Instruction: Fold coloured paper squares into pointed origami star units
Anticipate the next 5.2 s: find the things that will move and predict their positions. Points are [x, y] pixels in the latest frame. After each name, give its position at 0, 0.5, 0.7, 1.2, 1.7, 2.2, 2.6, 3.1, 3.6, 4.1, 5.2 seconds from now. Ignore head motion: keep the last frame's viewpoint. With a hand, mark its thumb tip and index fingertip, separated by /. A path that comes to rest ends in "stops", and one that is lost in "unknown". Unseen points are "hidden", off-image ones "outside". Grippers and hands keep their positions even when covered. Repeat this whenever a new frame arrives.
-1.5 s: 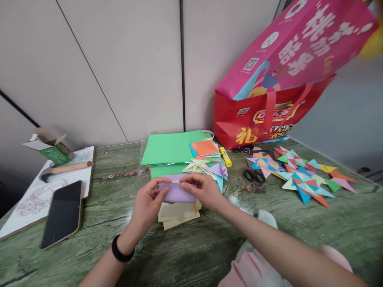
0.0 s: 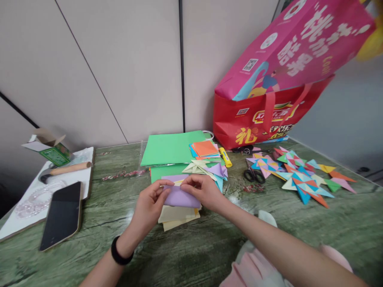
purple paper square: [180, 196] [178, 190] [179, 190] [180, 190] [180, 190] [182, 189] [183, 199] [181, 187] [182, 186] stops
left hand: [173, 189]/[174, 187] [182, 196]/[180, 192] [182, 194]/[181, 193] [177, 191]/[177, 189] [176, 191]/[176, 189] [175, 190]/[176, 183] [178, 198]/[185, 193] [170, 189]/[176, 184] stops
right hand: [182, 187]/[181, 189] [183, 182]/[184, 185] [183, 182]/[184, 185] [183, 181]/[185, 185] [183, 181]/[185, 185] [184, 181]/[186, 185] [183, 188]/[183, 192] [180, 196]/[182, 171] [179, 194]/[185, 183] [181, 189]/[183, 185] [181, 196]/[182, 183]

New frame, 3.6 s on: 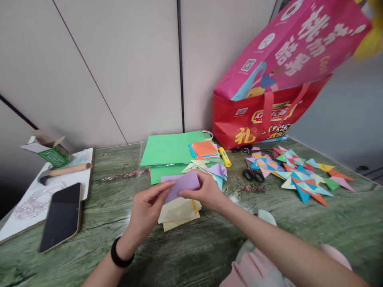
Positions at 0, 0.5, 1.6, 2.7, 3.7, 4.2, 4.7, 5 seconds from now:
purple paper square: [181, 186] [179, 183] [179, 184] [171, 179] [172, 186] [178, 175] [177, 180] [171, 186]
left hand: [169, 190]/[176, 183] [166, 189]/[173, 182] [167, 189]/[175, 183] [161, 184]/[165, 176] [178, 193]/[167, 183] [152, 179]/[142, 174] [162, 178]/[168, 187] [167, 183]/[166, 179]
right hand: [179, 195]/[185, 183] [181, 190]/[183, 185] [180, 196]/[182, 183] [191, 175]/[193, 169] [179, 196]/[175, 187] [185, 186]/[182, 174] [186, 186]/[177, 177] [182, 191]/[173, 188]

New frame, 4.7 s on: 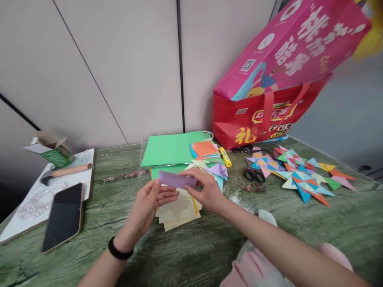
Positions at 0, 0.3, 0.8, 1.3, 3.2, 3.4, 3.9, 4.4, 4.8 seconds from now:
purple paper square: [178, 180] [172, 186] [173, 188] [170, 193] [167, 180] [165, 179] [167, 184] [171, 178] [175, 179]
left hand: [162, 178]/[168, 187] [168, 183]/[167, 179] [166, 182]/[163, 175] [170, 187]/[160, 170] [167, 187]/[147, 162] [161, 180]/[136, 162] [166, 184]/[166, 180] [168, 183]/[173, 177] [173, 187]/[175, 177]
right hand: [186, 185]/[178, 176] [183, 191]/[173, 188] [180, 195]/[169, 183] [177, 190]/[172, 177] [179, 197]/[172, 198] [184, 191]/[177, 194] [188, 185]/[178, 187] [177, 197]/[175, 200] [179, 190]/[180, 190]

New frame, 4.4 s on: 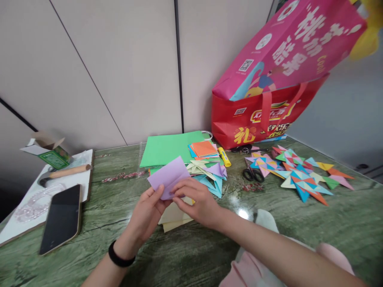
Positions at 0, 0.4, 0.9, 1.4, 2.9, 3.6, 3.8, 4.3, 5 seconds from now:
purple paper square: [170, 179] [174, 180] [177, 181] [180, 188] [182, 191] stops
left hand: [167, 184]/[171, 177] [172, 188]/[173, 178] [174, 190]/[172, 178] [175, 192]/[173, 182] [173, 192]/[172, 187] stops
right hand: [175, 198]/[174, 201] [178, 191]/[179, 191] [178, 190]/[187, 176] [178, 193]/[186, 168] [177, 192]/[180, 185] stops

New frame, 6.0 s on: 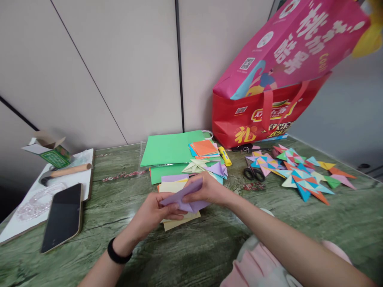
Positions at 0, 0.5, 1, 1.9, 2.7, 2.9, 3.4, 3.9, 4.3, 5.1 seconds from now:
purple paper square: [186, 195] [177, 183] [173, 177] [170, 175] [169, 174] [168, 174] [187, 212] [180, 203] [179, 210] [182, 211]
left hand: [184, 206]/[186, 202] [180, 195]/[182, 192] [177, 190]/[179, 184] [175, 191]/[176, 187] [173, 190]/[174, 188] [172, 190]/[173, 184] [185, 219]/[184, 226] [172, 191]/[174, 195] [171, 191]/[175, 195] [181, 200]/[178, 210]
right hand: [184, 202]/[182, 196] [180, 189]/[190, 162] [175, 193]/[189, 167] [177, 196]/[181, 182] [177, 196]/[180, 179] [182, 194]/[180, 179] [184, 188]/[179, 179] [184, 189]/[173, 182] [181, 199]/[170, 191] [179, 196]/[181, 188]

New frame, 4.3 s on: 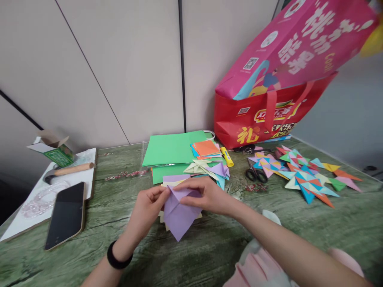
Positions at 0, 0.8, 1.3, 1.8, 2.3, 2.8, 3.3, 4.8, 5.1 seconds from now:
purple paper square: [181, 210] [184, 211] [184, 212] [183, 215] [185, 219] stops
left hand: [174, 191]/[177, 195] [184, 200]/[181, 210] [185, 201]/[183, 208] [185, 202]/[184, 211] [188, 206]/[184, 217] [187, 208]/[180, 219] [190, 210]/[184, 221] [189, 205]/[184, 220] [188, 205]/[182, 218]
right hand: [183, 199]/[172, 191] [181, 196]/[184, 188] [182, 199]/[181, 188] [181, 201]/[180, 189] [180, 196]/[177, 195] [179, 197]/[178, 198] stops

